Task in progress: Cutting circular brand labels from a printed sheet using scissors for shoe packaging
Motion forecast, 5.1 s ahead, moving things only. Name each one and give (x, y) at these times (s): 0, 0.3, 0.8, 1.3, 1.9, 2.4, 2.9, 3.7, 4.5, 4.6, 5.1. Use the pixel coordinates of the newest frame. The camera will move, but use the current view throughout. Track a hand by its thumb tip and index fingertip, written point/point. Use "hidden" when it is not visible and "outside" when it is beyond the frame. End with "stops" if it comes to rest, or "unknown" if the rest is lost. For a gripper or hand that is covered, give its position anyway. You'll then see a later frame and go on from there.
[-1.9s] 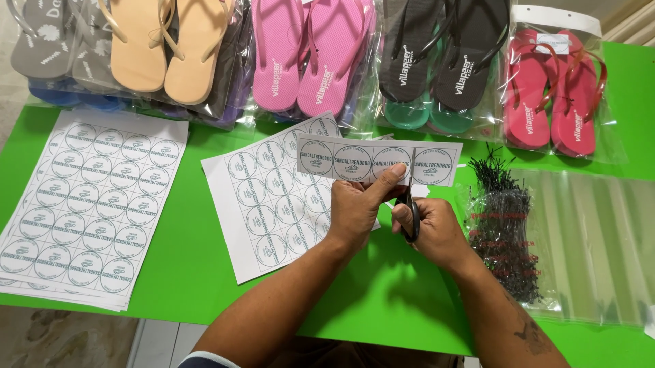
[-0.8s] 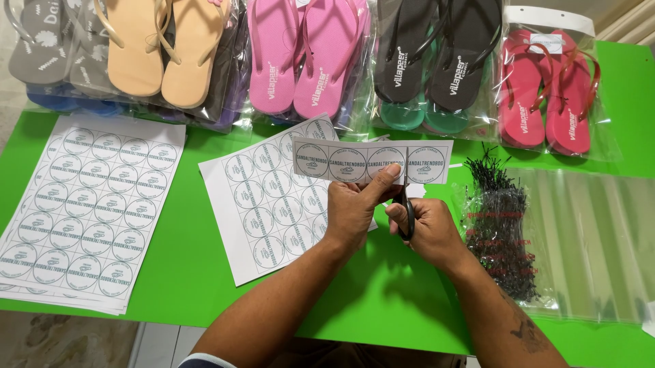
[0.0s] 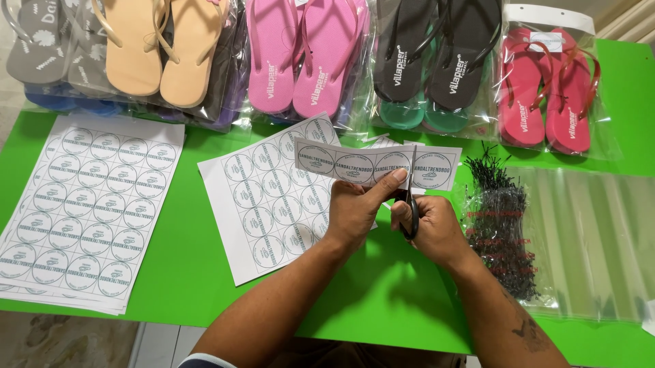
black-handled scissors: (409, 199) (409, 199) (408, 199) (409, 199) (405, 201) (387, 213) (458, 178) (477, 172) (458, 177) (457, 176) (476, 169)
strip of printed labels: (361, 164) (361, 164) (360, 164) (359, 165) (359, 165) (341, 148) (354, 168) (276, 203) stops
single square label with round logo: hidden hidden (433, 168) (433, 167) (427, 168) (394, 151) (417, 166) (434, 160) (402, 164) (401, 165) (403, 150)
left hand: (407, 172)/(398, 174) (409, 170)/(399, 171) (404, 171)/(397, 173) (401, 171)/(395, 171) (398, 172)/(391, 171) (377, 152)/(365, 145) (397, 176)/(388, 173) (391, 170)/(380, 163) (397, 170)/(393, 176) (398, 171)/(395, 175) (404, 157)/(400, 163)
right hand: (390, 201)/(397, 230) (391, 201)/(396, 230) (389, 200)/(396, 229) (388, 200)/(395, 230) (384, 201)/(392, 232) (368, 222)/(387, 244) (423, 175)/(448, 163) (440, 165)/(465, 159) (427, 172)/(446, 161) (425, 174)/(444, 162) (443, 166)/(449, 162)

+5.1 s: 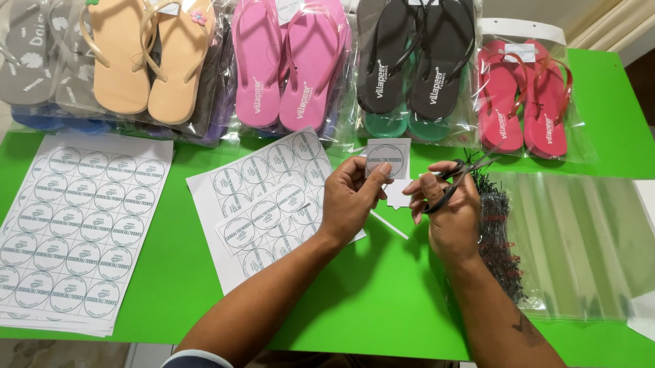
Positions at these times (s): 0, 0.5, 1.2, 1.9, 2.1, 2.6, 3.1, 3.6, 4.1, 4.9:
black-handled scissors: (457, 176) (408, 198) (409, 203) (409, 203) (408, 203) stops
single square label with round logo: (387, 159) (384, 125) (397, 146) (399, 147) (399, 148) (397, 147) (396, 146) (394, 144) stops
left hand: (387, 166)/(385, 172) (383, 133)/(382, 142) (395, 152)/(392, 159) (399, 153)/(395, 161) (399, 154)/(394, 161) (397, 153)/(392, 161) stops
right hand: (426, 174)/(432, 170) (392, 201)/(381, 213) (394, 203)/(385, 219) (393, 204)/(388, 223) (394, 203)/(390, 224) (393, 201)/(392, 226) (392, 200)/(392, 230) (390, 199)/(392, 228) stops

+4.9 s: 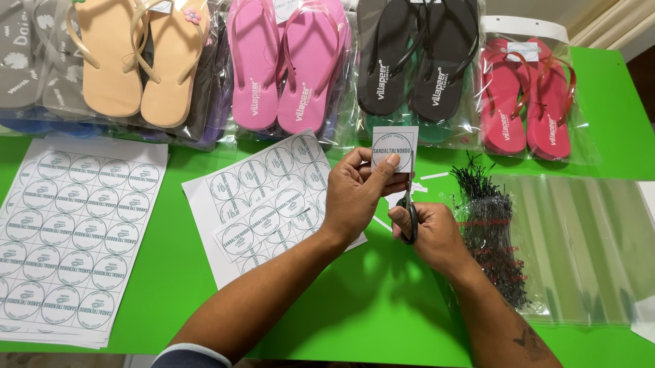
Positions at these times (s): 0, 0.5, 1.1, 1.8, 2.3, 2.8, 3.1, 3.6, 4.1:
single square label with round logo: (394, 149) (390, 155) (395, 161) (393, 160) (392, 160) (389, 165) (393, 170) stops

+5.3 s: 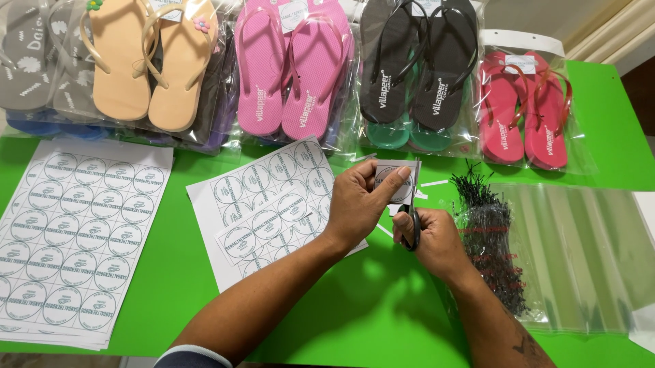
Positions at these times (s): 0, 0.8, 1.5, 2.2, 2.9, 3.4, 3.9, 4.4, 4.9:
black-handled scissors: (411, 210) (410, 208) (430, 201) (473, 196) (407, 214) stops
single square label with round logo: (395, 181) (393, 180) (379, 171) (414, 180) (391, 147) (398, 158) stops
left hand: (409, 167)/(402, 179) (408, 169)/(400, 181) (389, 158)/(390, 155) (415, 191)/(408, 188) (396, 154)/(387, 164) (402, 163)/(393, 171) stops
right hand: (391, 211)/(397, 241) (389, 210)/(394, 241) (451, 185)/(393, 216) (432, 184)/(456, 174) (398, 213)/(388, 234) (398, 212)/(393, 238) stops

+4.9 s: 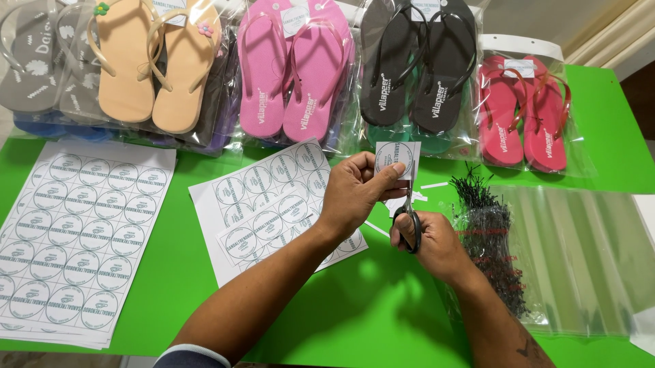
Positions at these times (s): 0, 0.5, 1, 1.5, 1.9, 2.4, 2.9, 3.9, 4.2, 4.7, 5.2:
single square label with round logo: (397, 160) (395, 160) (395, 160) (395, 159) (387, 163) (392, 168) (391, 168) (386, 170) (391, 174) stops

